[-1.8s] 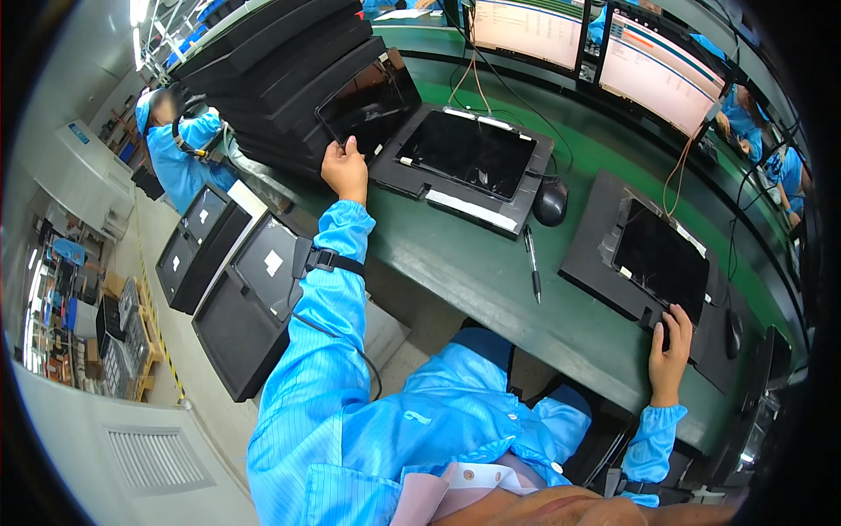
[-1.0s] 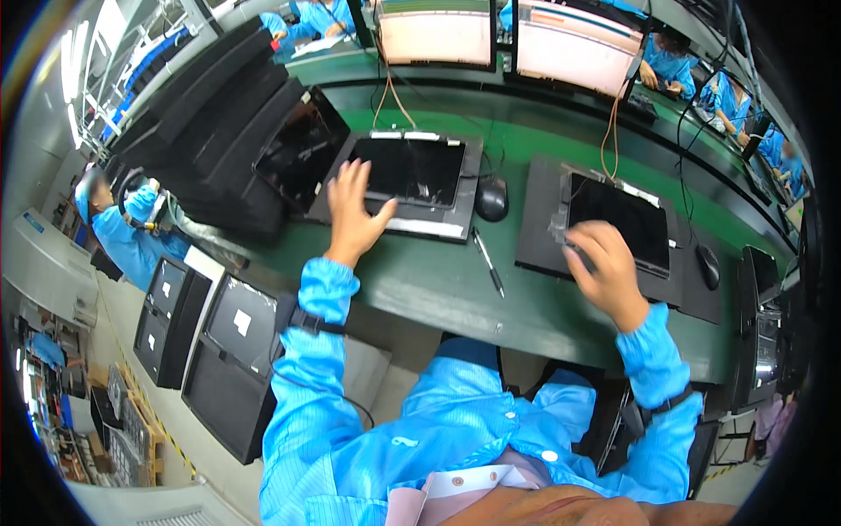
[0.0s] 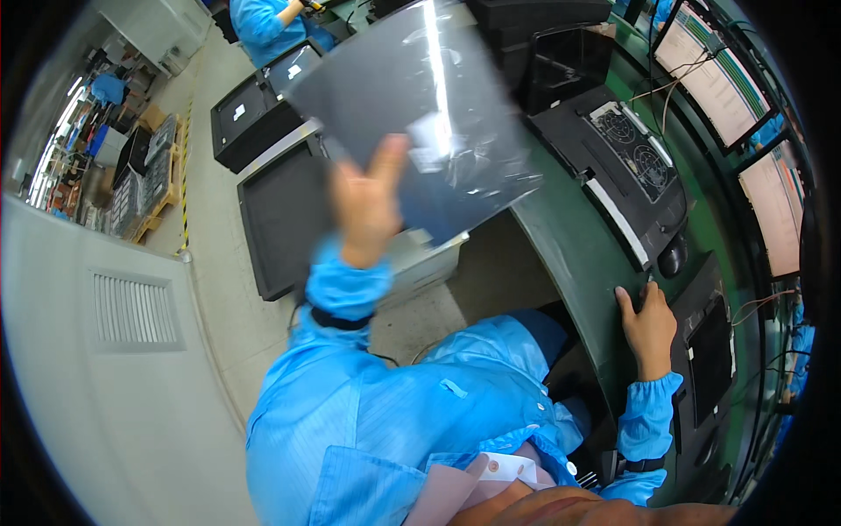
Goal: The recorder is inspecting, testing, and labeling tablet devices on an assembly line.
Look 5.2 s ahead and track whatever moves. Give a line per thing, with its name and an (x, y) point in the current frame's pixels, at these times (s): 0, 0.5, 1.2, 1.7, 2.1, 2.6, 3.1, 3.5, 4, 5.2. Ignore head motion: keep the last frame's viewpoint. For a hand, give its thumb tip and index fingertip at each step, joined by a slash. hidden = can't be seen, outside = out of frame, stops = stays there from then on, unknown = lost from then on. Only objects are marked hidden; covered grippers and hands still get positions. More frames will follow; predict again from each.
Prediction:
gray tablet in plastic film: (418, 121) (392, 227) (579, 305) (614, 345) (612, 340) (276, 195) (278, 205) (286, 210) stops
black and clear pen: (648, 283) (622, 324) (600, 376) (591, 414) (592, 402) (629, 320) (623, 334) stops
left hand: (397, 138)/(401, 134) (351, 218)/(359, 208) (569, 283)/(573, 272) (600, 322)/(602, 312) (596, 318)/(597, 309) (245, 182)/(257, 181) (259, 194)/(255, 188) (371, 192)/(357, 170) (594, 230)/(615, 190) (622, 269)/(635, 259)
right hand: (626, 289)/(645, 295) (631, 321)/(638, 285) (584, 370)/(653, 316) (587, 371)/(598, 366) (576, 362)/(584, 358) (621, 329)/(632, 349) (656, 239)/(672, 230) (662, 237)/(675, 227) (660, 239)/(672, 229) (670, 520)/(676, 525)

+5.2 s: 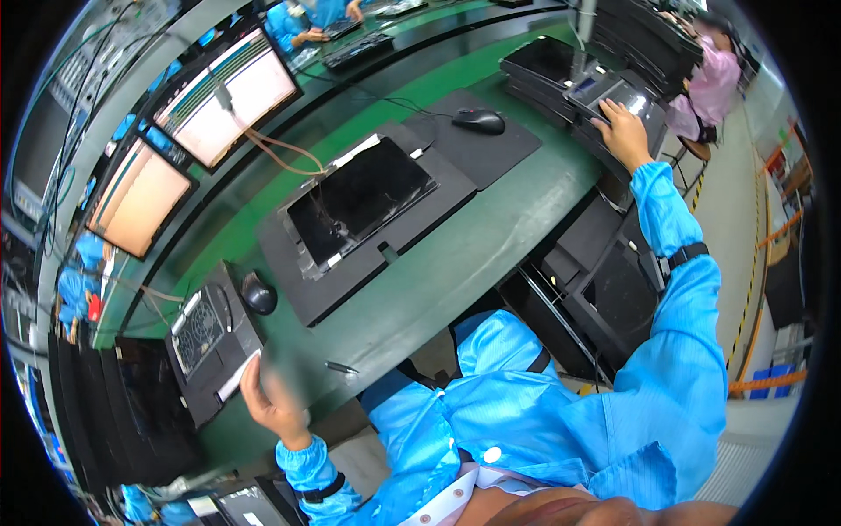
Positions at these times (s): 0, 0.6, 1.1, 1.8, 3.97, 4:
gray tablet in plastic film: (361, 200) (361, 200) (361, 200) (361, 200) (341, 205) (324, 214)
gray tablet in plastic film: (618, 100) (252, 396) (225, 424) (220, 400) (209, 328) (209, 328)
black cable with dark plug: hidden hidden (254, 363) (269, 339) hidden hidden
left hand: (266, 373)/(257, 359) (283, 410)/(273, 388) (248, 443)/(239, 425) (240, 411)/(232, 393) (353, 240)/(341, 218) (336, 262)/(320, 238)
right hand: (597, 120)/(603, 103) (297, 315)/(265, 314) (248, 377)/(240, 369) (252, 358)/(249, 351) (424, 99)/(411, 84) (410, 98)/(390, 79)

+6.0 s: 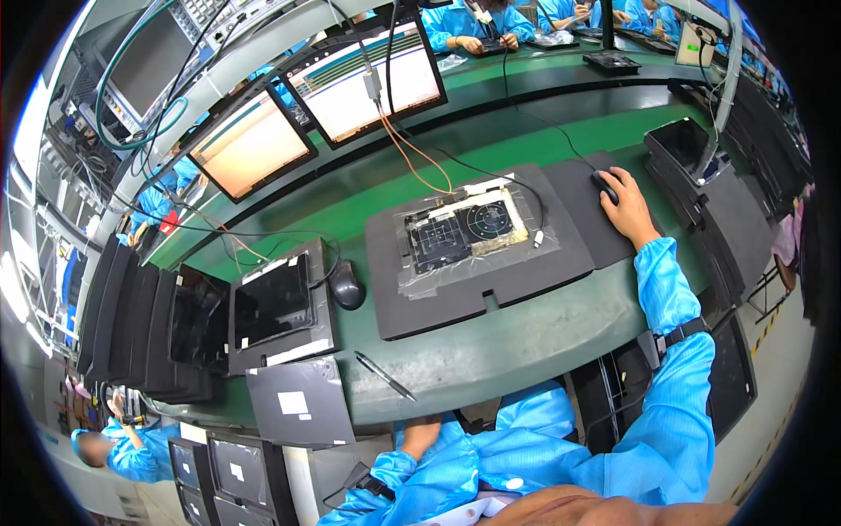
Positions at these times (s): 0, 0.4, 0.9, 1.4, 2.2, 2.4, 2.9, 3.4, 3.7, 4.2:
gray tablet in plastic film: (683, 146) (683, 146) (687, 149) (552, 261) (371, 353) (373, 350) (367, 347) (403, 333) (457, 262) (474, 242)
black cable with white plug: (539, 238) (539, 238) (539, 238) (541, 243) (543, 249) (530, 255) (452, 329) (484, 308) (549, 212) (549, 212)
left hand: (440, 411)/(435, 402) (440, 409)/(435, 399) (476, 435)/(474, 423) (405, 310)/(506, 298) (365, 384)/(377, 364) (365, 382)/(379, 364) (368, 380)/(375, 358) (408, 362)/(422, 339) (501, 248)/(508, 239) (470, 282)/(428, 246)
right hand: (606, 196)/(604, 173) (617, 199)/(616, 178) (677, 181)/(690, 163) (631, 251)/(626, 246) (554, 248)/(547, 235) (539, 258)/(540, 248) (462, 339)/(456, 326) (493, 316)/(492, 305) (549, 271)/(538, 246) (556, 251)/(544, 233)

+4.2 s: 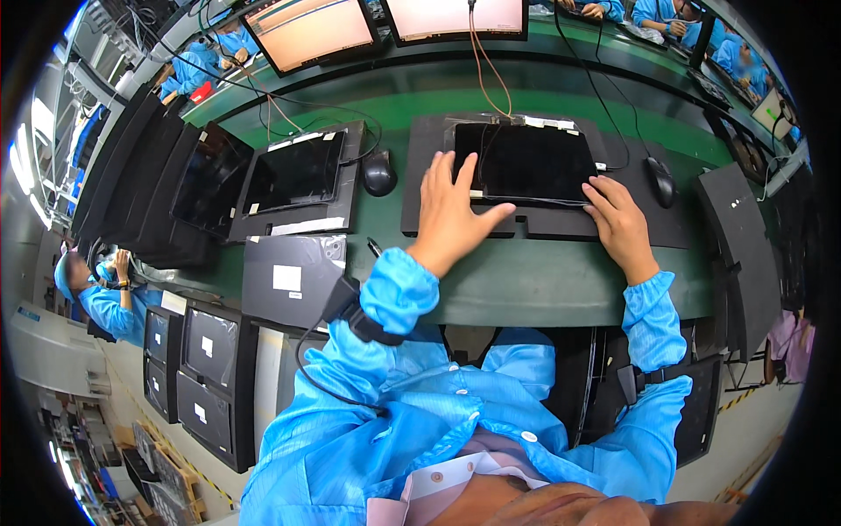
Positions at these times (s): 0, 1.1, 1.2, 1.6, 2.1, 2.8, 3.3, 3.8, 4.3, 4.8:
gray tablet in plastic film: (205, 413) (205, 413) (205, 413) (205, 413) (224, 399) hidden hidden hidden hidden hidden
gray tablet in plastic film: (293, 279) (293, 279) (293, 279) (293, 279) (293, 279) (293, 279) (299, 284) (202, 343) (201, 342) (195, 348)
black and clear pen: (374, 249) (374, 249) (374, 249) (374, 249) (374, 249) (374, 249) (374, 249) (374, 249) (392, 268) (254, 332)
black foam sheet: (741, 252) (642, 170) (434, 224) (241, 353) (237, 334) (215, 374) (214, 373) (203, 413) stops
left hand: (503, 206)/(472, 157) (473, 294)/(483, 223) (379, 321)/(394, 249) (243, 416)/(250, 395) (194, 388)/(191, 386) (209, 432)/(201, 429) (236, 432)/(214, 424) (216, 392)/(198, 389) (235, 365)/(204, 365) (202, 373)/(192, 367)
right hand: (591, 210)/(587, 187) (706, 260)/(705, 232) (582, 272)/(561, 264) (329, 315)/(280, 312) (299, 285)/(265, 296) (246, 377)/(227, 372) (336, 313)/(306, 308) (243, 413)/(215, 397) (386, 253)/(373, 241) (229, 370)/(235, 360)

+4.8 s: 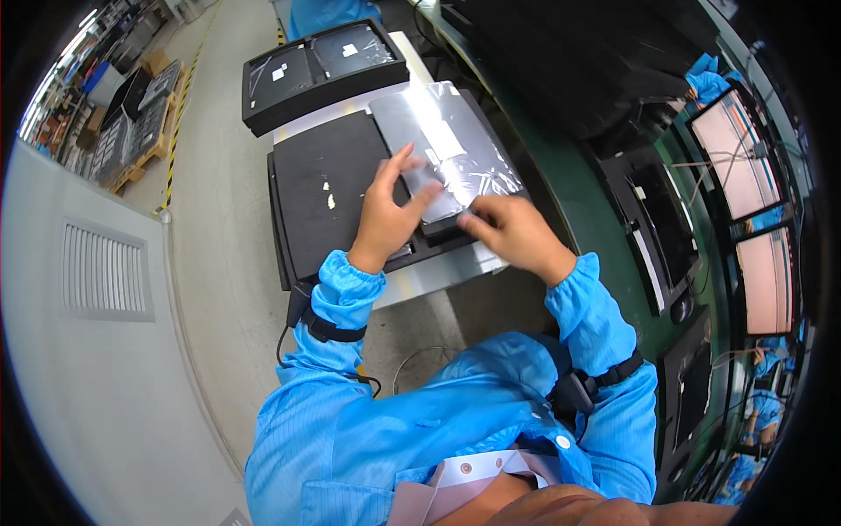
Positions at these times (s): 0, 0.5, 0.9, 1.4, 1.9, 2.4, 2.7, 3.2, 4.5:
gray tablet in plastic film: hidden hidden hidden hidden hidden (715, 442) (715, 442) (714, 427) (685, 519)
black and clear pen: (571, 273) (425, 135) (461, 132) (478, 137) (668, 328) stops
black foam tray: hidden hidden hidden hidden hidden (711, 459) (711, 459) (707, 442) outside
left hand: (438, 186)/(415, 150) (424, 160)/(421, 151) (458, 216)/(429, 177) (459, 217)/(433, 178) (485, 233)/(489, 218) (635, 346)/(642, 346) (636, 353)/(641, 356) (621, 350)/(627, 352) (628, 366)/(652, 349)
right hand: (466, 225)/(476, 223) (421, 169)/(424, 163) (444, 126)/(443, 143) (453, 130)/(453, 131) (650, 332)/(648, 348) (647, 421)/(655, 422) (690, 481)/(685, 476) (703, 463)/(698, 456) (668, 434)/(672, 436)

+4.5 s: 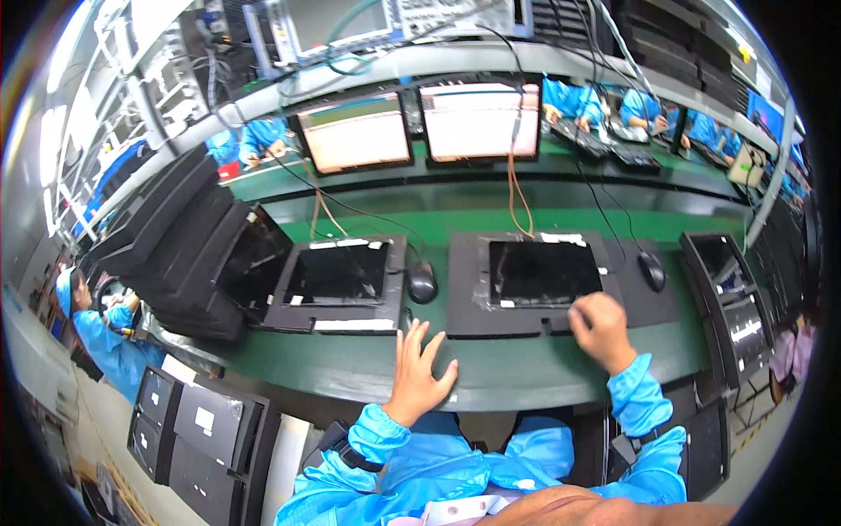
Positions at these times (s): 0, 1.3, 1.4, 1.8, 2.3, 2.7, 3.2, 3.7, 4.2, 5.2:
gray tablet in plastic film: (338, 274) (265, 310) (294, 351) (347, 389) (340, 399) (198, 478) (202, 492) (202, 475) stops
gray tablet in plastic film: (720, 266) (720, 266) (720, 266) (720, 266) (720, 266) (720, 266) (720, 266) (720, 266) (717, 262) (568, 294)
black and clear pen: (409, 321) (418, 326) (418, 331) (433, 398) (425, 388) (418, 337) (429, 341) stops
left hand: (452, 364)/(443, 334) (266, 334)/(271, 315) (268, 363)/(281, 346) (352, 403)/(355, 384) (358, 414)/(356, 396) (178, 480)/(183, 471) (185, 491)/(185, 493) (263, 427)/(266, 420) (463, 406)/(467, 402) (448, 354)/(506, 324)
right hand: (574, 313)/(579, 307) (420, 356)/(444, 343) (425, 354)/(445, 349) (390, 385)/(384, 372) (391, 367)/(389, 355) (415, 320)/(431, 307) (408, 279)/(417, 261) (538, 268)/(544, 248) (738, 269)/(738, 281) (622, 256)/(613, 246)

